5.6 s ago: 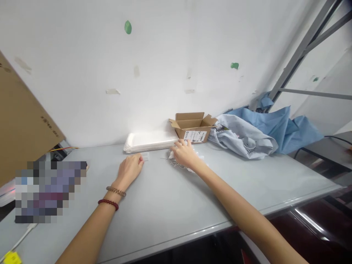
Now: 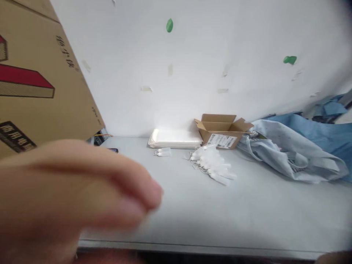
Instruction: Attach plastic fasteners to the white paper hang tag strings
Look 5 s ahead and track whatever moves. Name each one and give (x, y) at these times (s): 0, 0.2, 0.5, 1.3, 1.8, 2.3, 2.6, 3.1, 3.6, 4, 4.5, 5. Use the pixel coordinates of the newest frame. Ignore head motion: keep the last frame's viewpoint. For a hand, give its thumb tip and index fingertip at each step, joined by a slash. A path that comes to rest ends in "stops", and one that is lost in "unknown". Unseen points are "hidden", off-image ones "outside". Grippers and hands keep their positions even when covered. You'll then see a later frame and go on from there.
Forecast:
white hang tag with string: hidden hidden hidden (208, 155) (196, 154) (194, 157) (193, 157) (191, 159) (192, 159) (193, 159) (193, 161) (189, 167)

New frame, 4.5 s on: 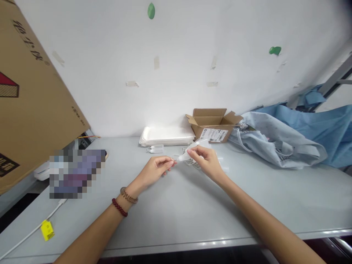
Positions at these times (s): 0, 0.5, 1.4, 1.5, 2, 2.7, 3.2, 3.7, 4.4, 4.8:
white hang tag with string: (185, 157) (181, 164) (182, 163) (183, 161) (180, 164) (180, 166) (156, 148) (157, 151) (160, 158) hidden
left hand: (174, 163)/(176, 167) (175, 169)/(176, 174) (175, 166)/(177, 173) (172, 163)/(177, 169) (173, 167)/(174, 173) (174, 169)/(175, 175) (150, 148)/(150, 153) (148, 152)/(147, 146) (158, 157)/(160, 152) (158, 157)/(160, 152)
right hand: (189, 151)/(189, 157) (184, 157)/(187, 165) (186, 154)/(192, 166) (187, 152)/(193, 165) (184, 156)/(192, 169) (183, 158)/(183, 166) (194, 151)/(190, 149) (196, 159)/(191, 157) (196, 162)/(188, 160) (190, 156)/(184, 151)

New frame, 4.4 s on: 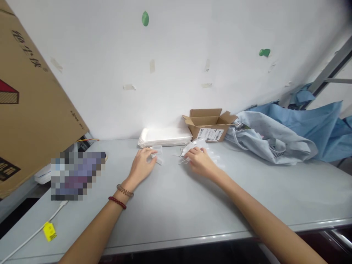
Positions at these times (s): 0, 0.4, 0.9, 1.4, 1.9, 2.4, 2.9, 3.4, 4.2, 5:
white hang tag with string: hidden (187, 152) (182, 160) (178, 161) (179, 162) (180, 162) (179, 166) (177, 168) (176, 165) (177, 168)
left hand: (156, 157)/(158, 153) (157, 157)/(159, 152) (170, 163)/(173, 162) (170, 161)/(171, 165) (172, 163)/(171, 162) (171, 162)/(171, 161) (173, 166)/(173, 164) (173, 167)/(174, 167) (173, 163)/(171, 170) (174, 168)/(173, 175)
right hand: (193, 161)/(186, 159) (188, 155)/(182, 151) (181, 163)/(176, 157) (181, 165)/(177, 161) (180, 165)/(176, 163) (180, 165)/(177, 164) (180, 168)/(176, 167) (178, 170)/(173, 168) (176, 167)/(175, 162) (177, 169)/(176, 165)

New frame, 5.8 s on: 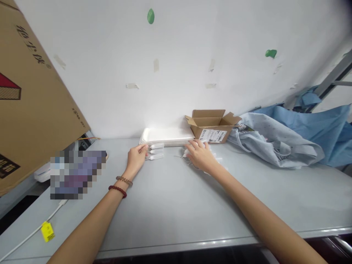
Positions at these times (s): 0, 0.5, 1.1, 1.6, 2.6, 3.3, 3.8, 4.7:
white hang tag with string: hidden hidden hidden (181, 152) (179, 155) (179, 156) (177, 161) (178, 156)
left hand: (148, 146)/(149, 147) (157, 157)/(158, 152) (157, 157)/(156, 148) (166, 152)/(168, 154) (170, 156)/(170, 159) (169, 157)/(169, 159) (171, 162)/(169, 167) (172, 159)/(172, 155)
right hand: (188, 153)/(186, 146) (194, 152)/(187, 148) (196, 152)/(188, 148) (188, 153)/(184, 152) (187, 154)/(182, 154) (187, 153)/(182, 156) (185, 158)/(182, 163) (185, 157)/(181, 155)

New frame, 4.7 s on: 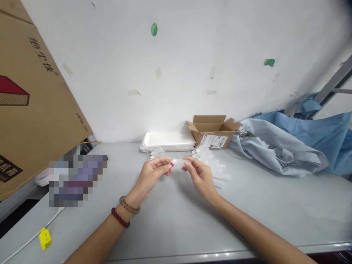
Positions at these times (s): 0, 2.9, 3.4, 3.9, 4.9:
white hang tag with string: (179, 162) (157, 153) stops
white hang tag with string: hidden (191, 159) (191, 159) (188, 161) (182, 164)
left hand: (172, 165)/(173, 161) (153, 157)/(153, 154) (155, 159)/(157, 155) (155, 159)/(158, 156) (170, 166)/(171, 162)

